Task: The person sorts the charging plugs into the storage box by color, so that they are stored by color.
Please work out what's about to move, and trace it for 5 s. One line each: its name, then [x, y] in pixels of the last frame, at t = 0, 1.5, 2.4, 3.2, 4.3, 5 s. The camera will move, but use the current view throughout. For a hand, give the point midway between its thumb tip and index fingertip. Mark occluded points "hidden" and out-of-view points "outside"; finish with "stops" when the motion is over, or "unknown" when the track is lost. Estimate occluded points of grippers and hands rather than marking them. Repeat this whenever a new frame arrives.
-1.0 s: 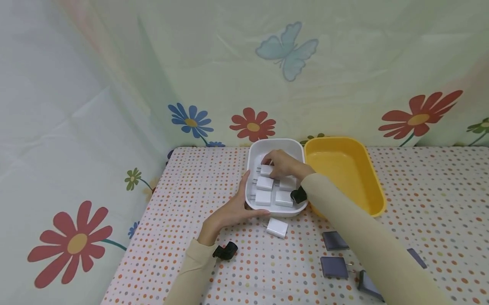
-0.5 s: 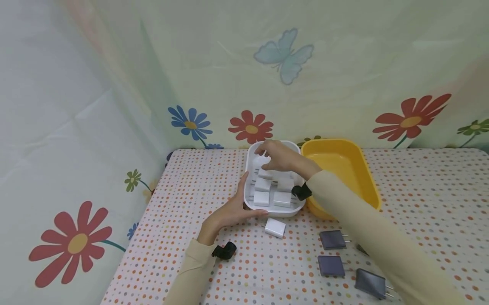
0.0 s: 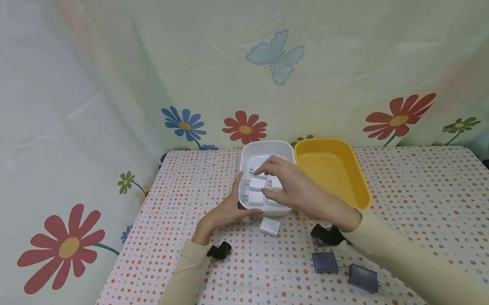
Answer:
white charging plug: [270, 226] [268, 235] [268, 237] [282, 229] [272, 153] [276, 169]
right hand: [270, 184] [281, 236] [276, 238] [285, 230] [280, 153] [286, 167]

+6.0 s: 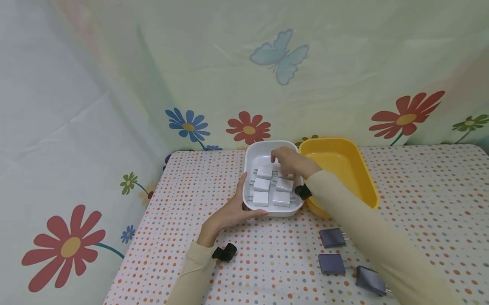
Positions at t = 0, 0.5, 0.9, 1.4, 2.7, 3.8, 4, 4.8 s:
purple charging plug: [332, 264] [332, 264] [332, 264] [332, 264] [332, 268] [324, 188] [322, 192] [320, 197]
right hand: [289, 168] [297, 182] [307, 223] [327, 269] [335, 272] [329, 191] [327, 195] [328, 198]

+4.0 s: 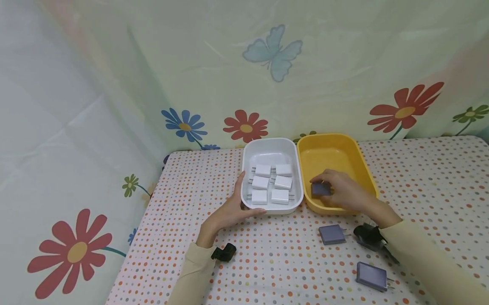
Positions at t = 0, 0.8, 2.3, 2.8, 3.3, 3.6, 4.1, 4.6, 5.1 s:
purple charging plug: [332, 234] [332, 234] [333, 238] [333, 239] [341, 238] [355, 202] [346, 187] [344, 193] [343, 193]
right hand: [326, 192] [327, 194] [335, 242] [336, 242] [344, 241] [361, 207] [352, 190] [351, 195] [349, 196]

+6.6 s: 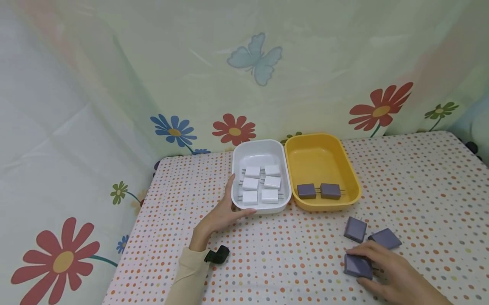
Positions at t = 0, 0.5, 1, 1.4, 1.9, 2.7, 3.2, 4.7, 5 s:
purple charging plug: [358, 266] [354, 253] [322, 184] [307, 166] [305, 167] [302, 176] stops
right hand: [360, 268] [356, 256] [328, 188] [312, 167] [311, 168] [308, 177] [322, 180] [361, 245] [362, 245]

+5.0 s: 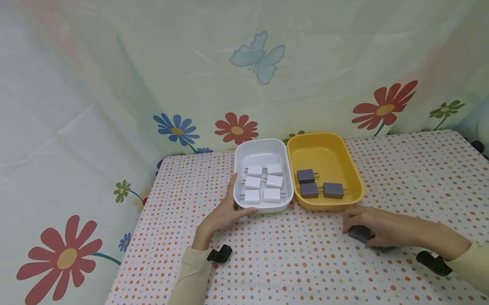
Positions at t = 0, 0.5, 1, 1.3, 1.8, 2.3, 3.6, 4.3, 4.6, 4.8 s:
purple charging plug: [360, 233] [358, 233] [351, 221] [339, 173] [327, 165] [325, 171] [329, 175] stops
purple charging plug: [387, 247] [387, 247] [387, 247] [387, 247] [387, 247] [387, 247] [387, 247] [386, 241] [384, 238] [385, 236]
right hand: [364, 245] [366, 240] [356, 228] [344, 182] [334, 170] [334, 176] [370, 228] [389, 245] [388, 242] [388, 239]

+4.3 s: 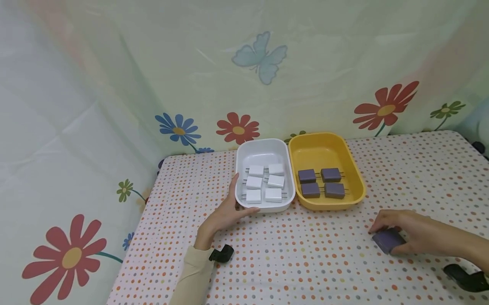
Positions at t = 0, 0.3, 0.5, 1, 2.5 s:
purple charging plug: [388, 240] [386, 237] [387, 235] [375, 197] [313, 160]
right hand: [391, 244] [390, 242] [390, 239] [378, 202] [322, 166]

